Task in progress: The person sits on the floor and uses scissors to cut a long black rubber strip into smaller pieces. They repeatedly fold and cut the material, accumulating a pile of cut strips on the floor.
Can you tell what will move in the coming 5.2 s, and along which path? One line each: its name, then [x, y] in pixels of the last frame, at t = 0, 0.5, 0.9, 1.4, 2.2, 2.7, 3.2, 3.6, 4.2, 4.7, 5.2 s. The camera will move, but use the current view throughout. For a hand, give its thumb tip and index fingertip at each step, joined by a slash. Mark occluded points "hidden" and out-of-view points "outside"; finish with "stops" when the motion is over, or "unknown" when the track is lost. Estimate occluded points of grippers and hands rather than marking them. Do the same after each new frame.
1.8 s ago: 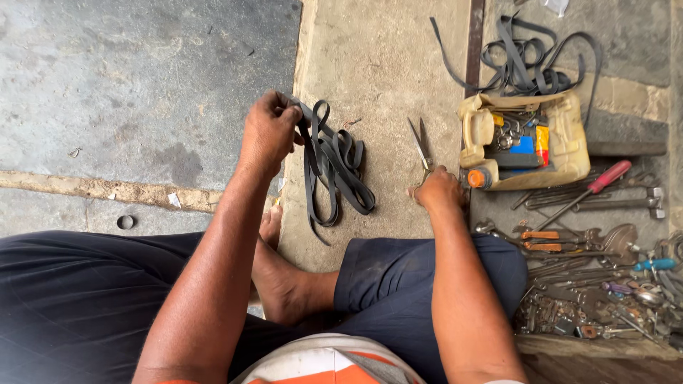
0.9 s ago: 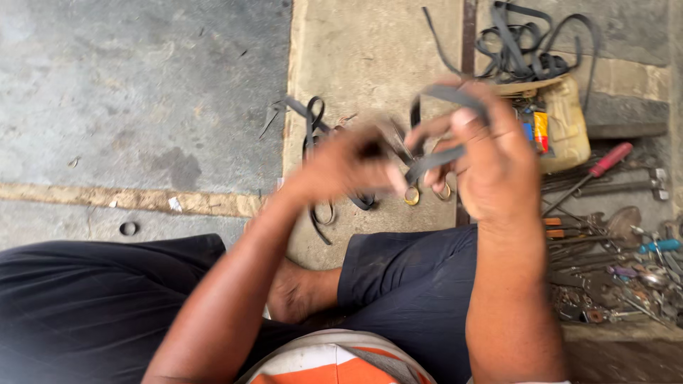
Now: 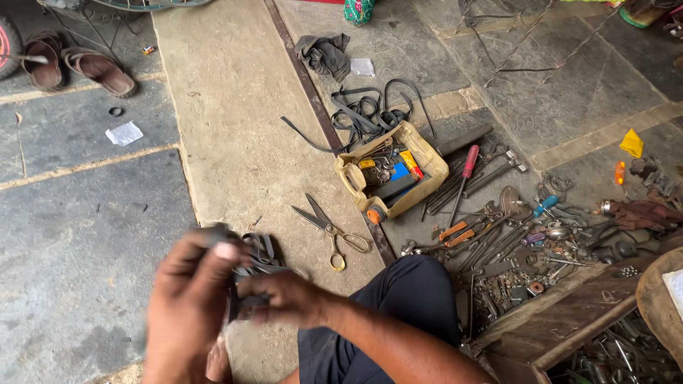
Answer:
narrow black rubber strip: [243, 293] [292, 215] [328, 140] hidden hidden hidden hidden hidden hidden hidden hidden
wide black rubber strip: [259, 254] [259, 254] [259, 254] [259, 254] [256, 241] [266, 239] [238, 253] [278, 242] [283, 238] [274, 245] [287, 246]
left hand: [230, 249]/[235, 249] [158, 225]/[187, 226] [194, 218]/[205, 222] [220, 221]/[224, 226] [276, 260]/[281, 251] [271, 260]/[289, 240] [222, 237]/[226, 208] [284, 261]/[292, 259] [284, 250]/[283, 224] [273, 259]/[267, 232] [287, 270]/[277, 245]
right hand: [249, 318]/[240, 307] [304, 144]/[309, 153] [225, 278]/[229, 267] [297, 253]/[303, 235] [287, 216]/[271, 201] [292, 199]/[291, 170] [261, 276]/[264, 272] [308, 187]/[308, 189] [288, 240]/[290, 248] [280, 239]/[276, 233] [284, 235]/[283, 235]

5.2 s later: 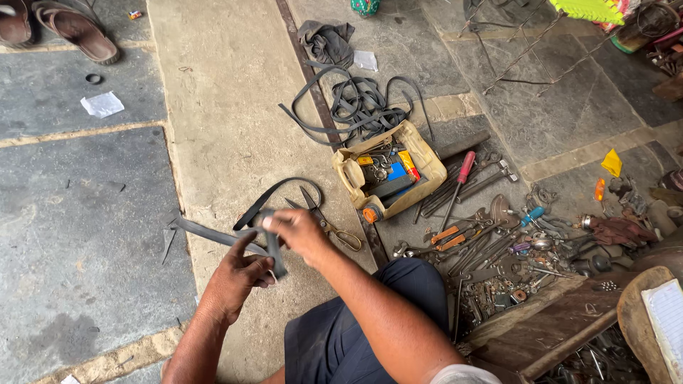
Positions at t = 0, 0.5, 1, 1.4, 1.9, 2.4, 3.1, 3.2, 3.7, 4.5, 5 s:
brass-handled scissors: [326, 225] [326, 225] [326, 225] [326, 225] [326, 225] [326, 225] [303, 233] [309, 229] [324, 225] [305, 259] [227, 302]
wide black rubber strip: [269, 237] [295, 239] [265, 225] [292, 229] [272, 224] [278, 213] [259, 230] [255, 233] [222, 226] [204, 228] [201, 233]
left hand: [268, 261]/[257, 235] [292, 276]/[298, 282] [258, 253]/[257, 233] [277, 262]/[285, 249] [273, 251]/[271, 229] [265, 245]/[277, 240] [249, 244]/[245, 222] [243, 239]/[236, 213] [165, 217]/[148, 191] [218, 227]/[206, 193] [225, 238]/[216, 205]
right hand: [266, 225]/[265, 224] [315, 184]/[309, 185] [257, 248]/[259, 253] [319, 172]/[310, 181] [276, 207]/[272, 210] [257, 237]/[266, 243] [309, 226]/[317, 213] [325, 235]/[331, 212] [339, 239]/[343, 221] [325, 288]/[326, 268] [258, 315]/[269, 292]

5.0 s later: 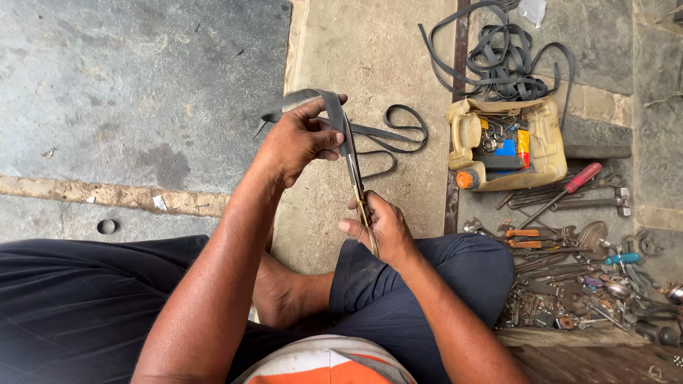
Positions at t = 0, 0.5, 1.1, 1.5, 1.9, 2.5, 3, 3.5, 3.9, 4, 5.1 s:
left hand: [342, 137]/[344, 100] [339, 143]/[345, 108] [340, 143]/[341, 114] [338, 139]/[340, 118] [337, 149]/[345, 119] [337, 134]/[345, 108] [340, 146]/[349, 110] [343, 153]/[355, 108] [334, 141]/[345, 104] [339, 152]/[353, 109] [335, 130]/[344, 101]

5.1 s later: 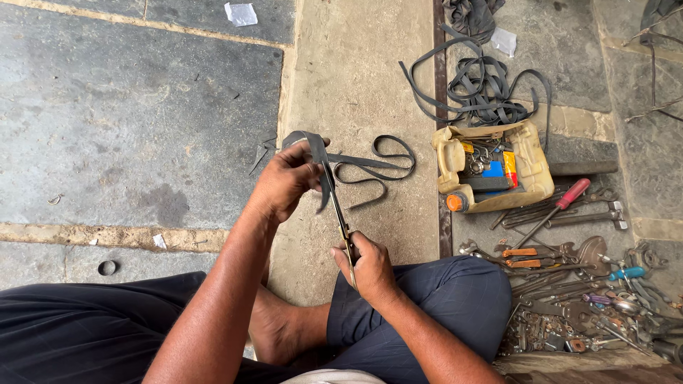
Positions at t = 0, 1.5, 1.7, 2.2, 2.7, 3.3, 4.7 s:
left hand: [324, 168]/[331, 141] [309, 173]/[316, 138] [323, 185]/[331, 145] [319, 171]/[323, 142] [326, 183]/[333, 147] [329, 187]/[336, 149] [315, 169]/[315, 121]

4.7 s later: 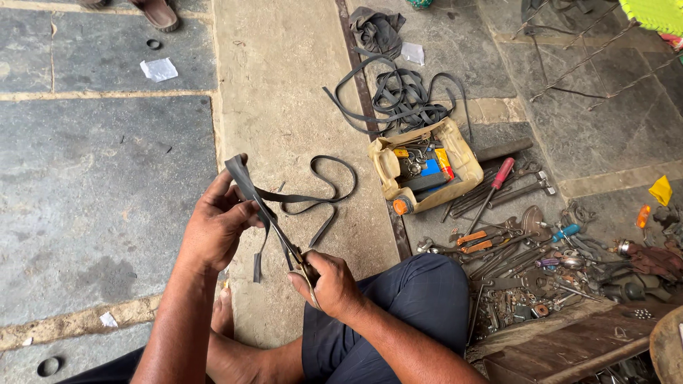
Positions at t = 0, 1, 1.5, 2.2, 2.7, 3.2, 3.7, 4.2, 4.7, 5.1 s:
wide black rubber strip: [252, 192] [260, 196] [270, 197] [272, 197] [268, 197] [263, 198] [275, 199] [262, 197] [264, 197] [270, 200]
left hand: [256, 207]/[246, 160] [262, 202]/[253, 167] [275, 216]/[270, 173] [277, 220]/[272, 174] [269, 215]/[267, 174] [261, 203]/[260, 171] [279, 218]/[274, 174] [264, 211]/[262, 172] [262, 205]/[260, 169] [279, 220]/[274, 174]

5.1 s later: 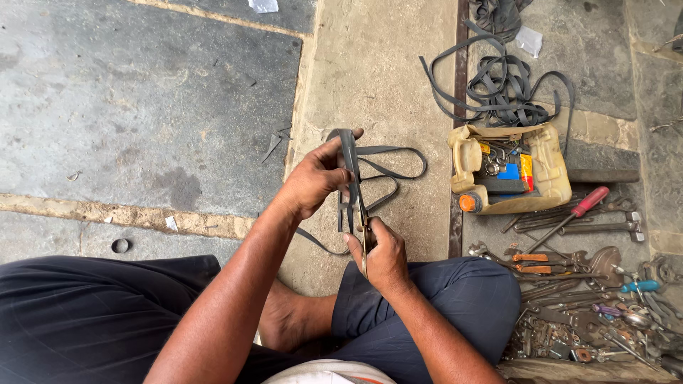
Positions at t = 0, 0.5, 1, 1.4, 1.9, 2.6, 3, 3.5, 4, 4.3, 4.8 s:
wide black rubber strip: [349, 160] [346, 160] [341, 158] [352, 160] [341, 165] [336, 155] [335, 151] [334, 153] [343, 160] [347, 161] [347, 166]
left hand: [352, 183]/[360, 136] [346, 171]/[356, 136] [340, 161]/[349, 131] [351, 178]/[363, 140] [340, 170]/[347, 137] [334, 161]/[340, 126] [338, 160]/[336, 114] [334, 161]/[331, 115] [342, 171]/[341, 123] [347, 175]/[348, 128] [344, 175]/[354, 137]

